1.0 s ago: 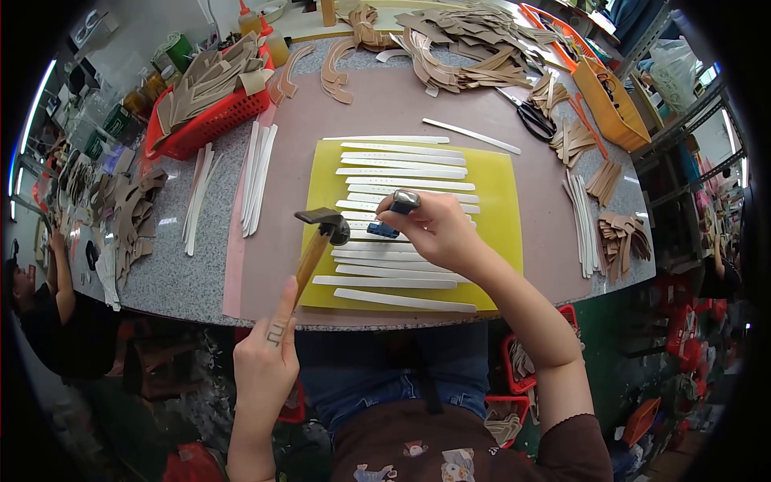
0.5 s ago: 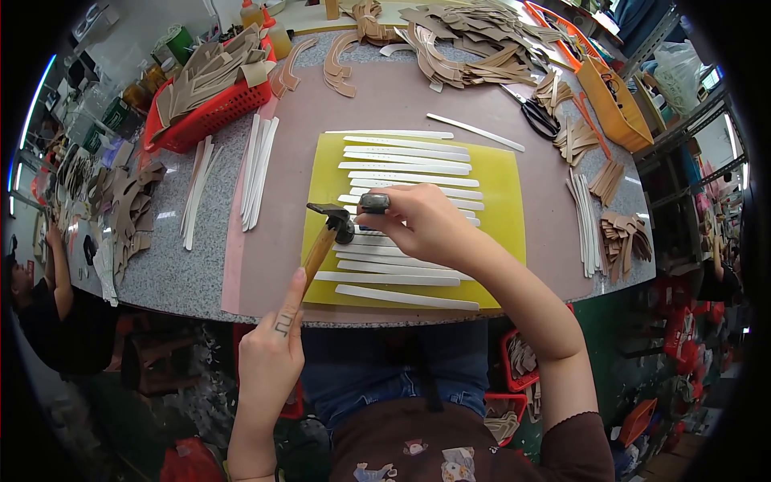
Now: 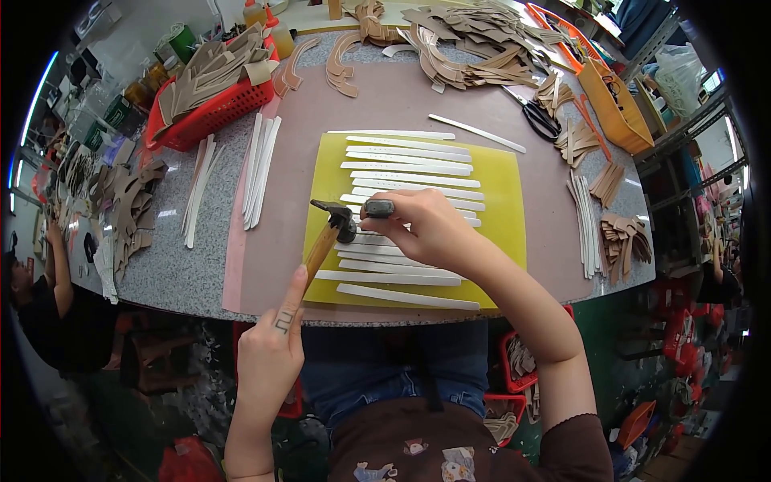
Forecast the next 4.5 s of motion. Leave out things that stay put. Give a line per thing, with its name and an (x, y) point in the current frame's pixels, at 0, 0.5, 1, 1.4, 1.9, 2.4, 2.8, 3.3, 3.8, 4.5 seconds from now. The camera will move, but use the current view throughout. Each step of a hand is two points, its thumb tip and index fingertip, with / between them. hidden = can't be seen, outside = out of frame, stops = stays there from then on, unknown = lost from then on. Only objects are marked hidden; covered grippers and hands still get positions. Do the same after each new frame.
wooden-handled hammer: (322, 245) (249, 223) (291, 237) (322, 247) (91, 207) (320, 244) (307, 259) (312, 257) (292, 255) (261, 250)
metal hole punch with blue tip: (377, 213) (371, 217) (386, 216) (380, 223) (379, 225) (403, 215) (401, 223) (412, 218) (376, 235) (365, 245)
left hand: (290, 316)/(296, 269) (261, 316)/(264, 272) unknown
right hand: (370, 229)/(373, 225) (369, 234)/(371, 228) (389, 216)/(387, 214) (377, 235)/(375, 229) (373, 239)/(373, 233) (395, 221)/(395, 218) (395, 230)/(391, 229) (406, 221)/(405, 217) (372, 249)/(372, 243) (367, 254)/(365, 248)

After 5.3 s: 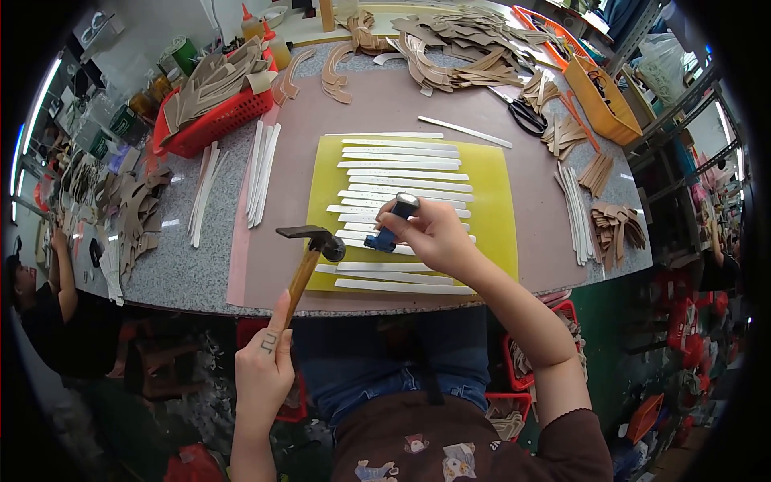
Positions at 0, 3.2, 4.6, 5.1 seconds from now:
wooden-handled hammer: (306, 268) (316, 262) (297, 287) (297, 285)
metal hole punch with blue tip: (394, 222) hidden (344, 252) (351, 256)
left hand: (286, 334)/(282, 292) (293, 331)/(296, 291) (279, 355)/(278, 315) (273, 353)/(269, 311)

